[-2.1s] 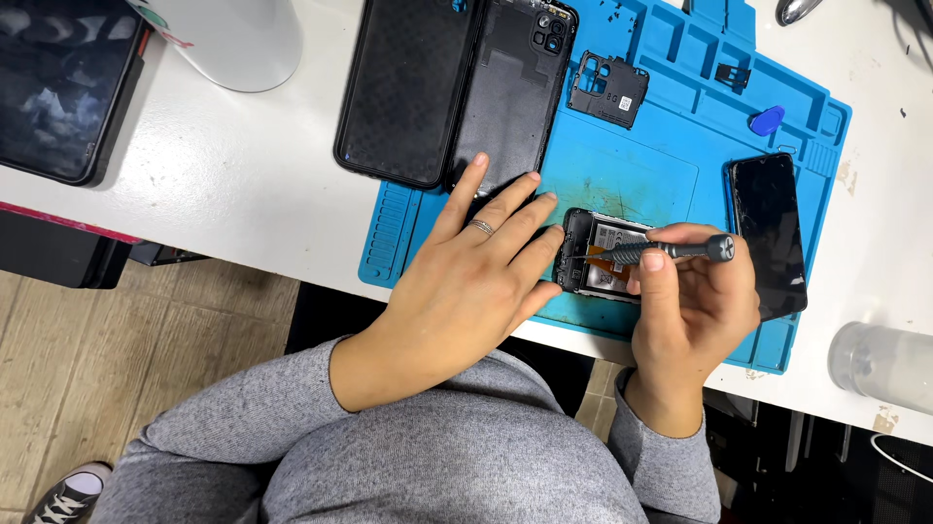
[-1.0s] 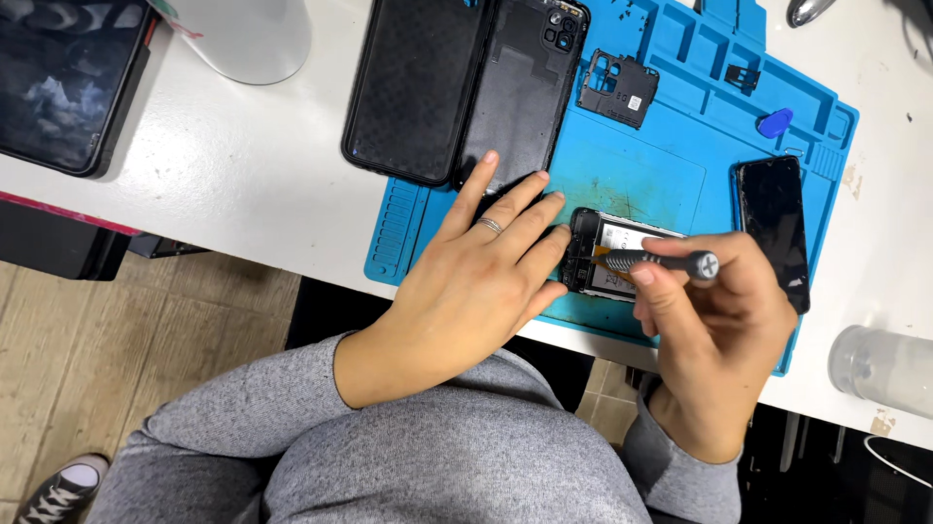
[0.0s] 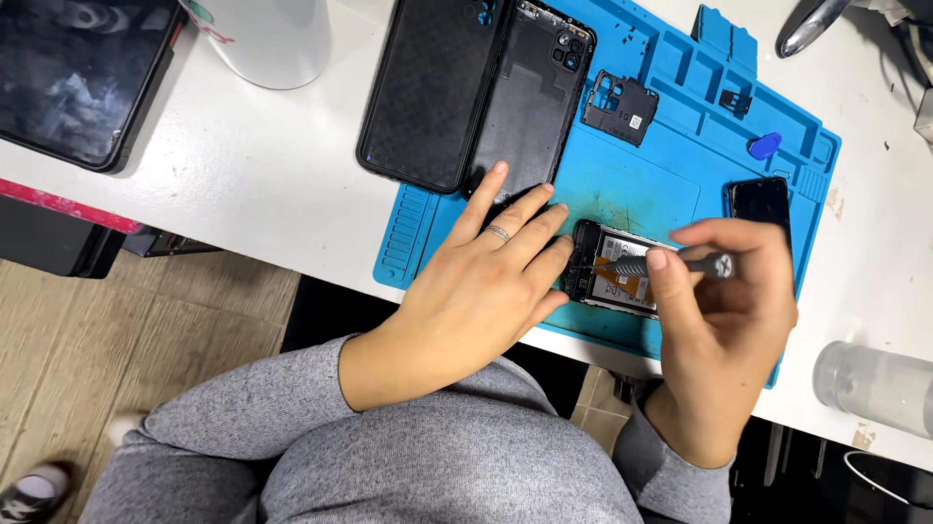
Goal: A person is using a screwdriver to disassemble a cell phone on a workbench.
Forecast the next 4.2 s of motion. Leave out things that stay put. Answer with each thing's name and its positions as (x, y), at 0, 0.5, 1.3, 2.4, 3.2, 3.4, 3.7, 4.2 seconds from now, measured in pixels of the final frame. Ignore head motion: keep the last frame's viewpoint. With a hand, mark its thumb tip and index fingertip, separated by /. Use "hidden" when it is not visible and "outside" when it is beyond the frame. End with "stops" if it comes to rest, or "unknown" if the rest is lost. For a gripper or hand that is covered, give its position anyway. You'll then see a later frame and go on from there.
right hand: (658, 244)/(679, 249) (659, 265)/(654, 270) (639, 263)/(666, 253) (642, 271)/(664, 263) (662, 261)/(678, 257) (657, 257)/(672, 256) (656, 256)/(671, 257) (650, 264)/(664, 259)

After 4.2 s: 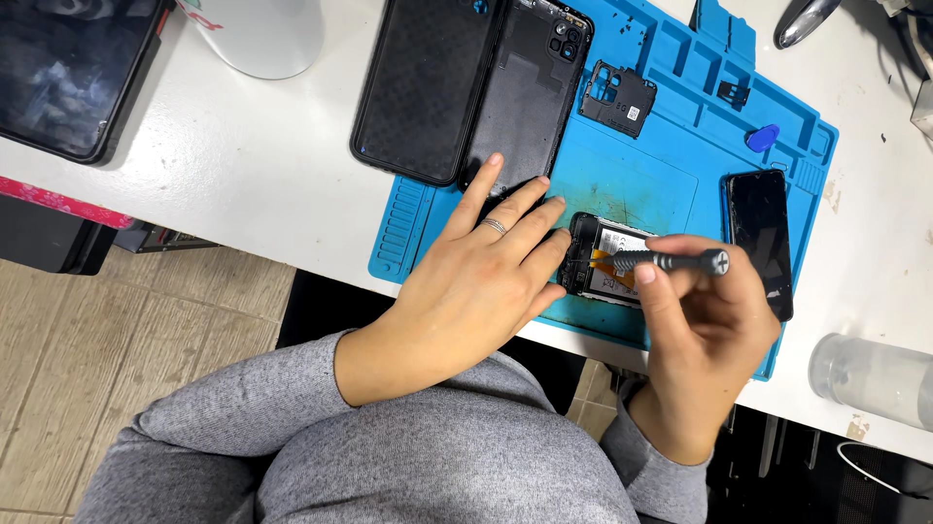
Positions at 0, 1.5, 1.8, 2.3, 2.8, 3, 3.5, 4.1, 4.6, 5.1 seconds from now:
gray precision screwdriver: (660, 261) (647, 262) (658, 264) (661, 274) (654, 279) (660, 257) (668, 256) (665, 261) (660, 241) (666, 266)
right hand: (647, 257)/(661, 252) (629, 261)/(648, 253) (637, 246)/(649, 252) (635, 253)/(650, 262) (632, 268)/(634, 268) (640, 252)/(660, 249) (662, 250)/(665, 249) (658, 254)/(660, 253) (673, 234)/(659, 233) (671, 259)/(665, 259)

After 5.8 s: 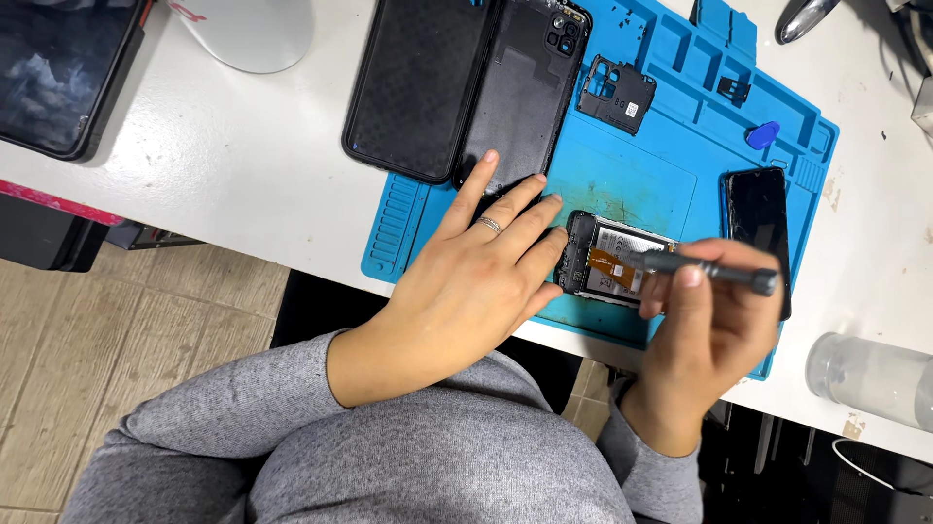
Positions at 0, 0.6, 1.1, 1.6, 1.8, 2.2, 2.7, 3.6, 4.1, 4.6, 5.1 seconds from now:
gray precision screwdriver: (688, 266) (769, 23) (805, 57) (669, 256) (670, 256) (671, 255) (661, 263) (665, 244) (662, 265) stops
right hand: (696, 261)/(695, 256) (758, 9)/(759, 11) (808, 46)/(807, 46) (674, 248)/(674, 253) (671, 249)/(675, 251) (672, 246)/(676, 249) (650, 260)/(647, 249) (642, 238)/(666, 239) (658, 256)/(638, 253) (650, 256)/(663, 259) (675, 243)/(657, 254)

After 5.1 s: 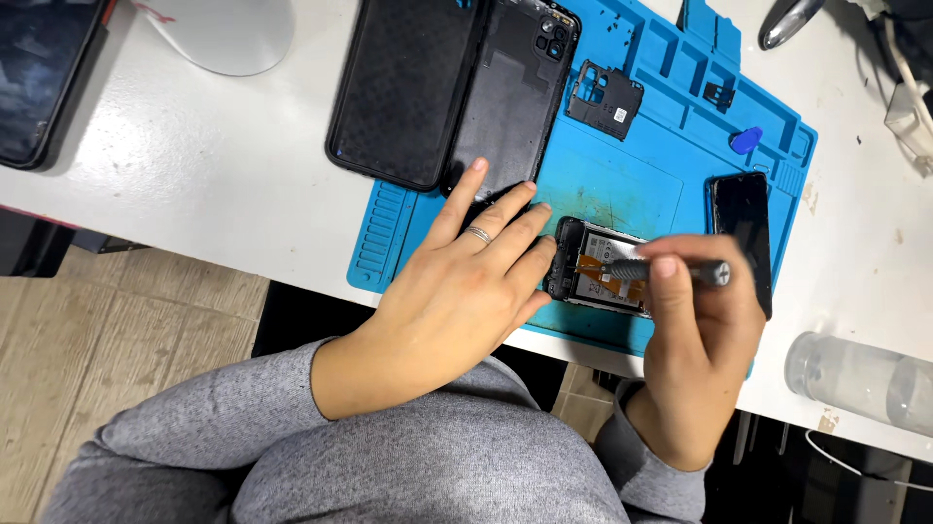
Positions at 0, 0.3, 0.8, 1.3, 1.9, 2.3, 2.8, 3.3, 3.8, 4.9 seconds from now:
gray precision screwdriver: (656, 271) (653, 278) (647, 290) (654, 279) (650, 281) (654, 290) (655, 296) (650, 285) stops
right hand: (668, 254)/(650, 265) (655, 274)/(658, 269) (643, 291)/(650, 281) (648, 262)/(661, 260) (633, 275)/(655, 268) (635, 264)/(654, 265) (638, 266)/(642, 284) (632, 287)/(628, 273) (630, 278)/(638, 273) (635, 273)/(642, 273)

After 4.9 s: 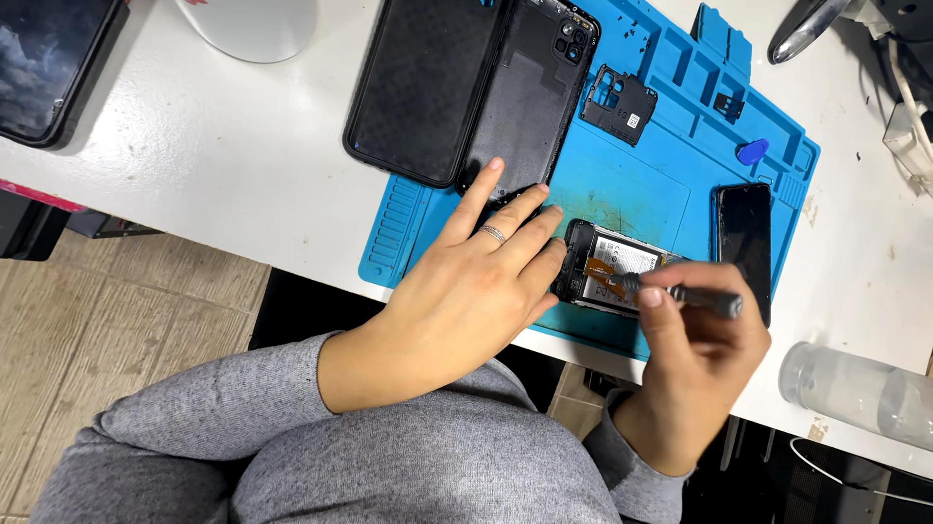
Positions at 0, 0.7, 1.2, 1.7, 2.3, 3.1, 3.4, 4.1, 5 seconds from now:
gray precision screwdriver: (668, 293) (672, 278) (674, 281) (673, 281) (683, 287) (671, 294) (674, 273) (672, 294) (669, 310)
right hand: (649, 279)/(656, 278) (651, 268)/(673, 272) (651, 269)/(669, 270) (651, 271)/(671, 271) (676, 278)/(682, 279) (658, 280)/(656, 278) (659, 269)/(663, 265) (657, 271)/(669, 276) (652, 289)/(655, 295)

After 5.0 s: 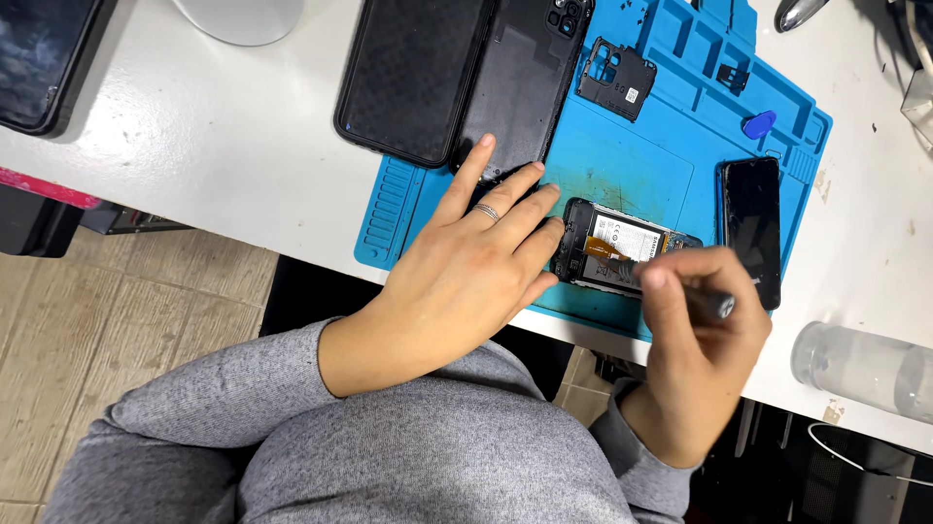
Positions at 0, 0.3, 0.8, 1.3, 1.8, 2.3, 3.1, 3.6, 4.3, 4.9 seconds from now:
gray precision screwdriver: (669, 287) (668, 261) (667, 278) (676, 256) (679, 254) (671, 250) (677, 255) (679, 265) stops
right hand: (652, 266)/(655, 273) (660, 265)/(658, 252) (654, 280)/(652, 270) (671, 250)/(670, 245) (670, 248)/(672, 244) (682, 246)/(664, 241) (690, 248)/(667, 246) (669, 257)/(670, 255) (684, 254)/(674, 253) (681, 254)/(670, 254)

